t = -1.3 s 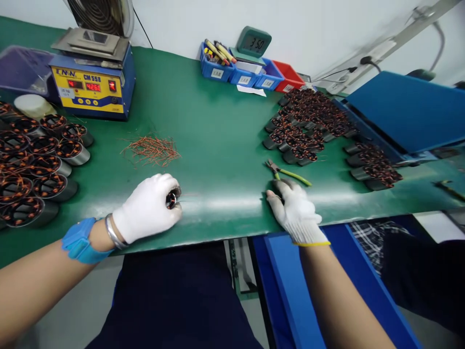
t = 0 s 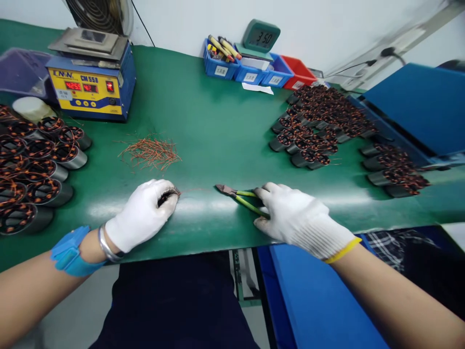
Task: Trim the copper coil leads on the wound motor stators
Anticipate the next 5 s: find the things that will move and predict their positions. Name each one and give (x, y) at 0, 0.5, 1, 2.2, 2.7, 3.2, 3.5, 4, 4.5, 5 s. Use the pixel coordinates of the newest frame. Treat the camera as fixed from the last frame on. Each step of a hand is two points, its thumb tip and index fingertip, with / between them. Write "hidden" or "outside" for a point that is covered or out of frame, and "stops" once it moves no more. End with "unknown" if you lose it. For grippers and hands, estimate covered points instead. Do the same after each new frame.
copper-wound motor stator: (166, 199) (161, 197) (165, 196) (182, 187) (174, 182) (178, 173) (185, 173) (178, 179) (159, 202) (159, 206)
green-handled cutting pliers: (241, 196) (224, 227) (204, 222) (195, 180) (194, 176) (198, 172) (199, 171) (195, 182) (172, 242) (170, 239)
left hand: (177, 195)/(176, 199) (175, 195)/(177, 197) (175, 195)/(176, 199) (176, 201)/(170, 191) (171, 189)/(159, 196) (147, 170)/(140, 183) (172, 187)/(157, 195) (183, 183)/(177, 176) (180, 191)/(180, 199) (166, 196)/(163, 201)
right hand: (257, 212)/(257, 197) (227, 243)/(209, 213) (204, 245)/(194, 227) (181, 200)/(182, 185) (178, 194)/(181, 177) (178, 186)/(184, 170) (179, 184)/(188, 167) (177, 189)/(182, 178) (179, 235)/(163, 221) (178, 234)/(162, 218)

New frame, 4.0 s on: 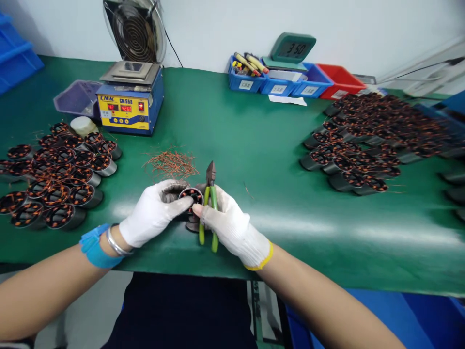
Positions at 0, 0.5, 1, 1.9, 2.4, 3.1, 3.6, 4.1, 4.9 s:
copper-wound motor stator: (190, 202) (177, 223) (178, 225) (176, 220) (176, 220) (174, 221) (175, 221) (327, 189) (326, 186)
green-handled cutting pliers: (210, 199) (179, 257) (176, 256) (213, 208) (210, 203) (191, 197) (179, 242) (339, 189) (250, 202)
copper-wound motor stator: (104, 165) (104, 165) (104, 165) (104, 165) (104, 165) (104, 165) (104, 165) (108, 156) (174, 212)
left hand: (197, 200)/(191, 192) (194, 207)/(193, 215) (179, 211)/(177, 216) (180, 207)/(185, 182) (179, 207)/(185, 181) (171, 213)/(186, 178) (146, 180)/(135, 144) (124, 175)/(105, 157) (180, 219)/(173, 211)
right hand: (190, 206)/(196, 194) (189, 254)/(174, 236) (188, 253)/(174, 233) (226, 223)/(213, 200) (220, 212)/(208, 201) (207, 198)/(198, 191) (192, 235)/(180, 216) (330, 194)/(331, 189) (235, 214)/(246, 197)

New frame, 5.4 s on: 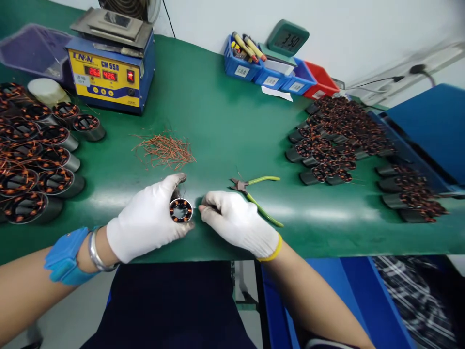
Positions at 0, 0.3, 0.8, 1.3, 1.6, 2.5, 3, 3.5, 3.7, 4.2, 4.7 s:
copper-wound motor stator: (181, 208) (179, 209) (179, 207) (179, 209) (178, 209) (182, 213) (180, 212) (184, 217) (185, 216) (184, 217) (190, 219)
left hand: (191, 218)/(183, 175) (189, 216)/(178, 165) (189, 216)/(178, 159) (188, 215)/(180, 161) (188, 217)/(182, 163) (189, 221)/(185, 203) (191, 221)/(179, 203) (187, 218)/(193, 215) stops
right hand: (200, 207)/(205, 214) (183, 199)/(190, 200) (197, 202)/(196, 181) (213, 210)/(204, 196) (202, 212)/(192, 205) (216, 221)/(210, 212) (196, 219)/(200, 228) (217, 216)/(225, 231) (224, 212)/(225, 197) (216, 215)/(225, 231) (198, 230)/(202, 223)

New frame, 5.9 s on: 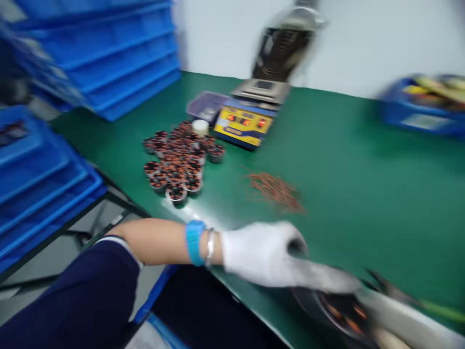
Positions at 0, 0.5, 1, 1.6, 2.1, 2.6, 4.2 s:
green-handled cutting pliers: (414, 305) (414, 305) (414, 305) (414, 305) (426, 324) outside (333, 255)
copper-wound motor stator: (340, 312) (310, 294) (287, 280) (270, 253) (271, 245) hidden (288, 250)

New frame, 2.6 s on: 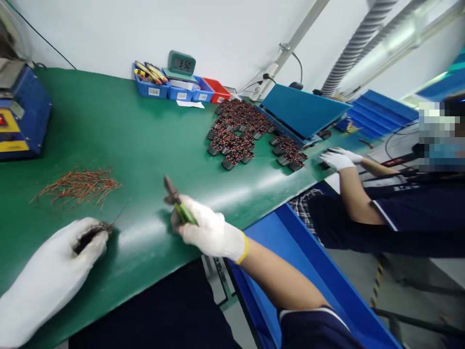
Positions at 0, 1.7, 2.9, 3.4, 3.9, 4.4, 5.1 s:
green-handled cutting pliers: (181, 207) (131, 206) (127, 200) (123, 207) (126, 203) (118, 211) (125, 229)
copper-wound motor stator: hidden (102, 234) (109, 222) (105, 226) (104, 220) (93, 226) (92, 244)
right hand: (180, 228)/(167, 204) (112, 233)/(119, 213) (112, 231)/(111, 206) (106, 235)/(108, 212) (104, 222)/(114, 205) (90, 228)/(107, 211) (101, 245)/(112, 229)

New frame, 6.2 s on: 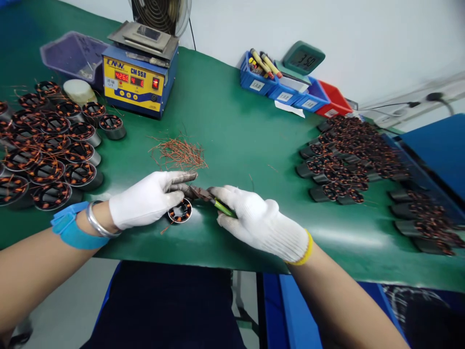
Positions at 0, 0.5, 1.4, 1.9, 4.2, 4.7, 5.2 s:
green-handled cutting pliers: (217, 203) (224, 198) (212, 174) (204, 211) hidden hidden (309, 205)
copper-wound motor stator: (179, 209) (179, 209) (179, 209) (203, 202) hidden hidden hidden
left hand: (191, 198)/(204, 183) (184, 198)/(201, 175) (179, 197)/(193, 164) (154, 154)/(145, 115) unknown
right hand: (223, 214)/(209, 194) (229, 204)/(214, 190) (228, 180)/(219, 170) (209, 214)/(204, 201) (293, 108)/(309, 110) (221, 119)/(226, 101) (240, 132)/(257, 125)

